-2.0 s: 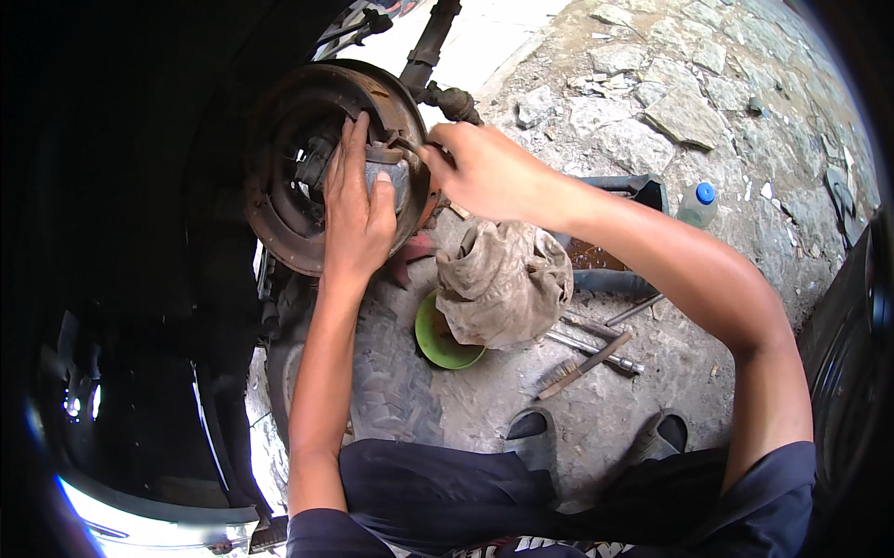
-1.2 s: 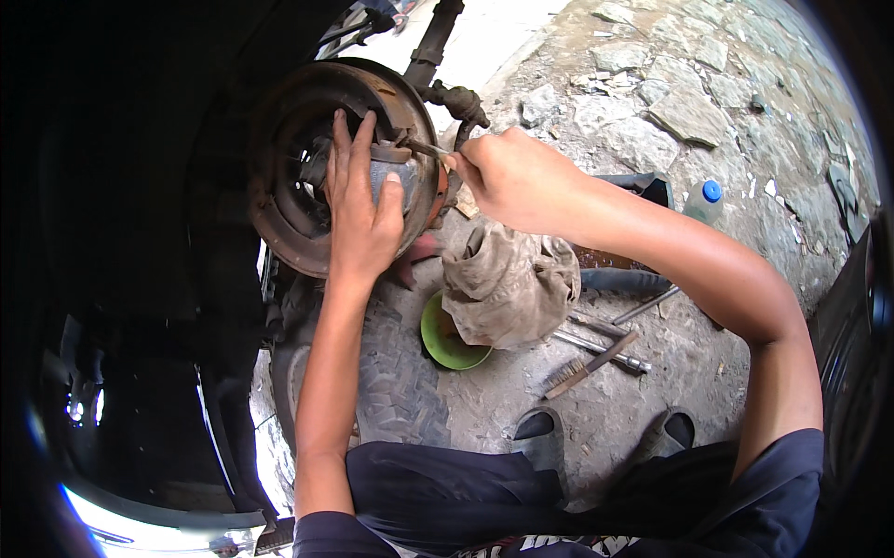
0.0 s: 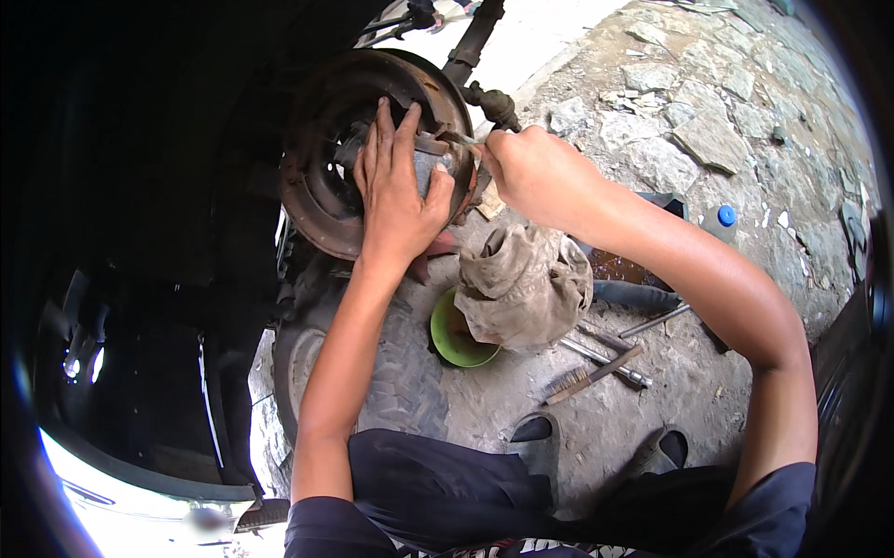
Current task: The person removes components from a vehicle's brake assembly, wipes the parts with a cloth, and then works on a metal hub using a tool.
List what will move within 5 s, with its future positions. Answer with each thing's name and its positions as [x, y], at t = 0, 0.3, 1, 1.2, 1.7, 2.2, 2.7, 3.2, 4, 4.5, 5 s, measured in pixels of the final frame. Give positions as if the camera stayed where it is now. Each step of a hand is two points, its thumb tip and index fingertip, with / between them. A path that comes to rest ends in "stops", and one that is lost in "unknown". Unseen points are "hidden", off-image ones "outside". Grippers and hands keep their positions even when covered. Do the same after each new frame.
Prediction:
small metal-handled cleaning brush: [474, 145] [478, 147] [469, 147] [481, 154] [491, 162] [506, 161] [473, 147] [490, 137] [481, 165] [504, 156] [500, 152]
left hand: [436, 170]/[414, 107] [442, 170]/[413, 104] [439, 169]/[417, 108] [436, 171]/[414, 112] [433, 160]/[405, 134] [446, 150]/[412, 147] [439, 151]/[408, 141] [429, 149]/[401, 139] [431, 143]/[405, 143] [447, 146]/[405, 132] [408, 140]/[409, 139]
right hand: [484, 157]/[511, 168] [493, 161]/[517, 172] [473, 155]/[499, 164] [497, 167]/[523, 176] [509, 174]/[532, 183] [525, 170]/[549, 179] [487, 158]/[509, 171] [509, 145]/[523, 150] [497, 174]/[520, 195] [521, 164]/[544, 181] [516, 162]/[533, 179]

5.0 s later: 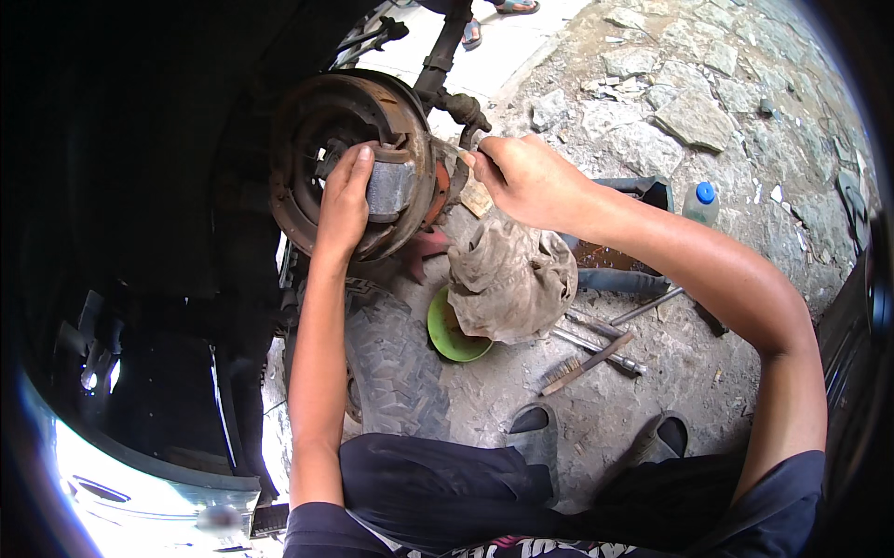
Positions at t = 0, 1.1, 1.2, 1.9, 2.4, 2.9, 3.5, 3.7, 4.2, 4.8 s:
small metal-handled cleaning brush: [458, 152] [457, 147] [461, 140] [440, 155] [428, 169] [449, 192] [430, 206] [432, 199] [439, 209] [443, 228]
left hand: [374, 150]/[380, 148] [375, 160]/[367, 147] [378, 163]/[365, 143] [406, 155]/[383, 144] [404, 153]/[380, 146] [405, 151]/[381, 142] [391, 149]/[376, 154] stops
right hand: [472, 160]/[493, 174] [473, 161]/[479, 155] [477, 156]/[482, 150] [466, 225]/[446, 167] [446, 198]/[435, 147] [450, 217]/[465, 177] [434, 238]/[432, 229] [440, 228]/[433, 230] [445, 233]/[438, 239] [455, 254]/[446, 260]

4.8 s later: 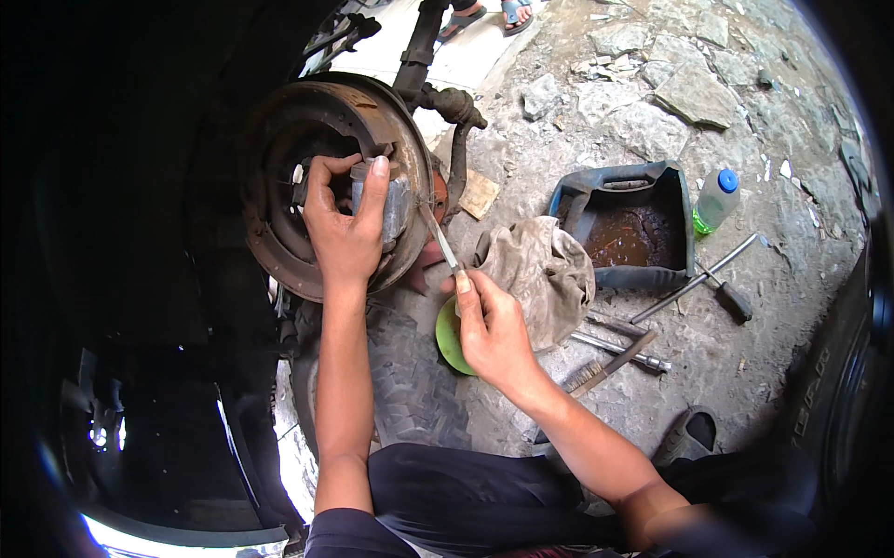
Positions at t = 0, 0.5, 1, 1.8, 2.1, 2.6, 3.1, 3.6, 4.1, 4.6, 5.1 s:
small metal-handled cleaning brush: [446, 248] [444, 242] [454, 238] [437, 196] [445, 220] [442, 212] [442, 202] [438, 190] [436, 177] [434, 186] [432, 191]
right hand: [463, 277]/[453, 283] [461, 274]/[454, 278] [474, 266]/[469, 263] [454, 223]/[448, 231] [462, 247]/[455, 261] [461, 242]/[455, 251] [458, 226]/[455, 233] [457, 219]/[454, 222] [454, 204]/[452, 207] [455, 209]/[457, 220] [451, 223]/[451, 240]

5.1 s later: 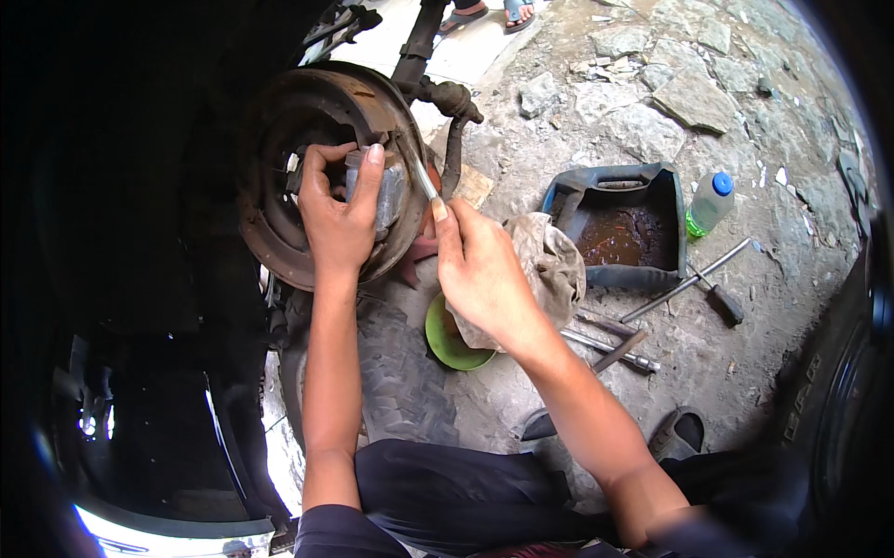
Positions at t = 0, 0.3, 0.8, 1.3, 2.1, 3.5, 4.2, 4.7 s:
small metal-handled cleaning brush: [426, 183] [430, 235] [429, 228] [426, 217] [429, 212] [437, 207] [438, 230] [439, 234]
right hand: [444, 215]/[444, 232] [436, 265]/[433, 279] [433, 254]/[419, 285] [429, 243]/[409, 274] [435, 238]/[420, 268] [449, 224]/[432, 258] [449, 247]/[432, 276] [450, 246]/[434, 278]

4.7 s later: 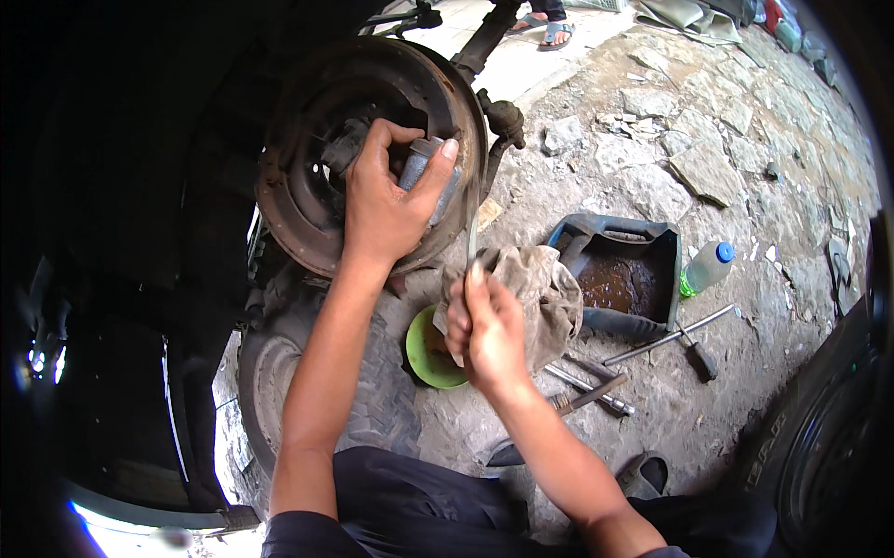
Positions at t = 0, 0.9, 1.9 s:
right hand: [482, 259]/[455, 288] [485, 254]/[460, 286] [472, 273]/[447, 304]

